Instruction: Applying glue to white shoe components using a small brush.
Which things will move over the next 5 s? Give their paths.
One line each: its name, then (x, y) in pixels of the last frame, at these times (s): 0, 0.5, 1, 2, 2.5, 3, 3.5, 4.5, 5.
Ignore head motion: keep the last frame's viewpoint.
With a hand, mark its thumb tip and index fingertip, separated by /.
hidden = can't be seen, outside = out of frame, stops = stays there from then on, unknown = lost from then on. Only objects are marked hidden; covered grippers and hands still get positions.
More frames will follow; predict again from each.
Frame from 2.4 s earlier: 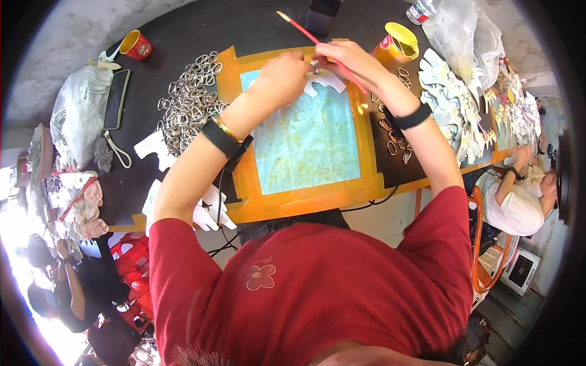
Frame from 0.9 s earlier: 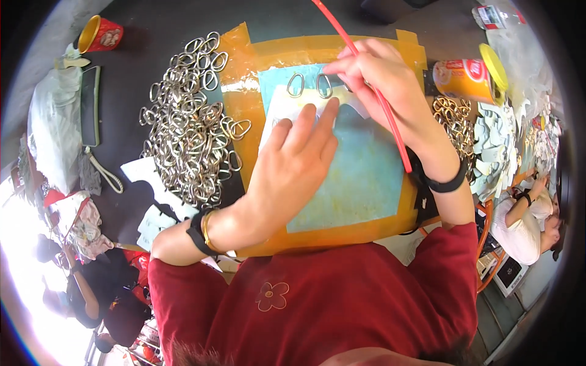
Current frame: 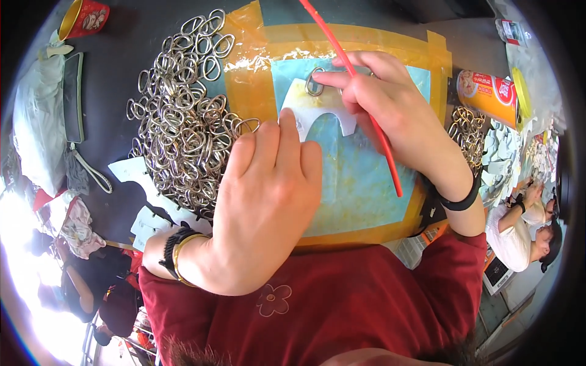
red-handled glue brush: (357, 84) (365, 79) (364, 80) (363, 83) (356, 80) (451, 157) (412, 91) (432, 173) (379, 219)
white scalloped shoe component: (317, 103) (318, 103) (324, 103) (326, 103) (326, 96) (353, 92) (332, 66) (338, 46) (338, 46)
white scalloped shoe component: hidden hidden hidden hidden hidden hidden hidden (164, 227) (153, 190)
stack of white shoe components: (215, 251) (215, 251) (215, 251) (215, 251) (215, 251) (215, 251) (215, 251) (215, 251) (185, 229)
silver metal ring: (315, 82) (313, 83) (312, 85) (314, 91) (330, 104) (393, 186) stops
left hand: (295, 175)/(288, 155) (293, 187)/(287, 164) (294, 145)/(300, 100) (291, 119)/(305, 85) (290, 109)/(296, 76) (285, 87)/(271, 56) (279, 81)/(254, 43) (154, 188)/(135, 185) (157, 204)/(134, 194)
right hand: (353, 108)/(349, 95) (361, 98)/(353, 88) (358, 106)/(334, 78) (359, 103)/(339, 77) (360, 102)/(338, 77) (436, 169)/(438, 156) (412, 112)/(409, 102) (423, 184)/(424, 190) (376, 232)/(376, 246)

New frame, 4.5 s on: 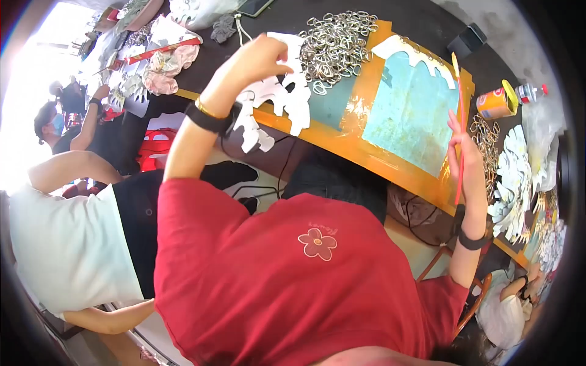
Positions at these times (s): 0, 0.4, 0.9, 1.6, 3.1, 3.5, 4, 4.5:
red-handled glue brush: (460, 128) (429, 130) (436, 143) (462, 167) (529, 123) (544, 143) (541, 162) (535, 171)
white scalloped shoe component: (261, 94) (258, 84) (260, 45) (446, 88) (428, 98) stops
stack of white shoe components: (251, 128) (254, 126) (269, 67) (245, 69) stops
left hand: (291, 59)/(279, 51) (250, 95)/(238, 79) (242, 43)/(236, 45) (405, 44)/(408, 57) (374, 100)/(387, 85) stops
right hand: (454, 144)/(455, 137) (422, 159)/(425, 157) (424, 165)/(427, 164) (439, 189)/(444, 192) (526, 114)/(520, 115) (543, 134)/(535, 130) (539, 152)/(535, 148) (542, 167)/(533, 163)

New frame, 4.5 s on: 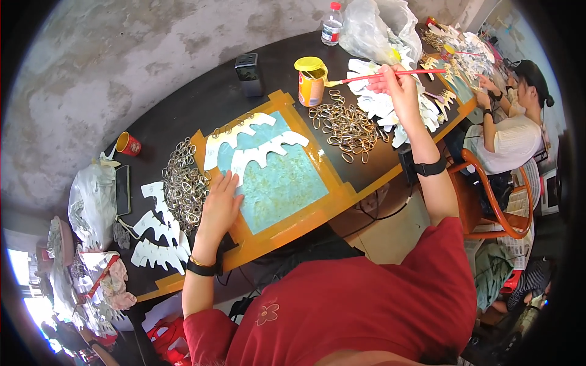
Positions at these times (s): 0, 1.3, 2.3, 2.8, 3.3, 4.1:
red-handled glue brush: (385, 75) (382, 101) (353, 168) (319, 218) (321, 216) (323, 209)
white scalloped shoe component: (265, 150) (265, 153) (287, 197) stops
left hand: (240, 197)/(235, 176) (236, 178)/(225, 171) (270, 225)/(245, 196) (274, 231)/(271, 219) stops
right hand: (384, 65)/(377, 74) (402, 106)/(391, 102) (377, 160)/(363, 163) (320, 218)/(317, 216) (321, 217)/(319, 215) (320, 210)/(321, 210)

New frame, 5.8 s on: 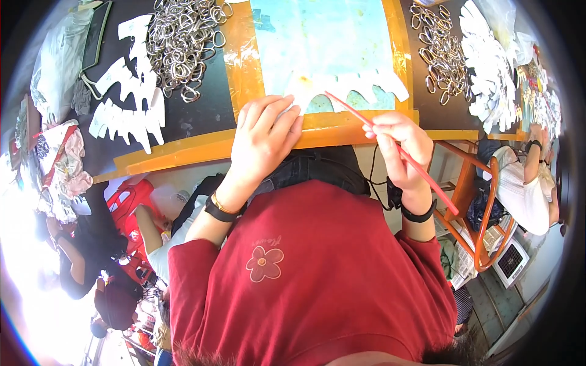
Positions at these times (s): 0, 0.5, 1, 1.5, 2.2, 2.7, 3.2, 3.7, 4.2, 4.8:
red-handled glue brush: (383, 135) (384, 127) (384, 130) (387, 139) (537, 110) outside (516, 38) (501, 40) hidden (390, 131)
right hand: (371, 132)/(375, 132) (374, 124)/(377, 126) (377, 128)/(381, 132) (382, 138)/(383, 138) (542, 103)/(532, 98) outside unknown

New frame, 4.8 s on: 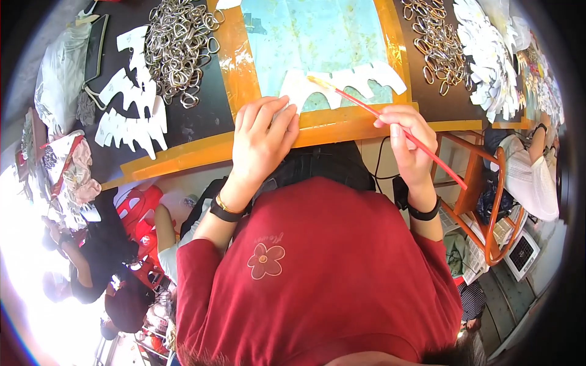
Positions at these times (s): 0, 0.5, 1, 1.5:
red-handled glue brush: (389, 124) (407, 122) (407, 114) (398, 112)
right hand: (391, 122)/(384, 119) (405, 117)/(395, 113) (407, 109)/(394, 106) (399, 107)/(388, 105)

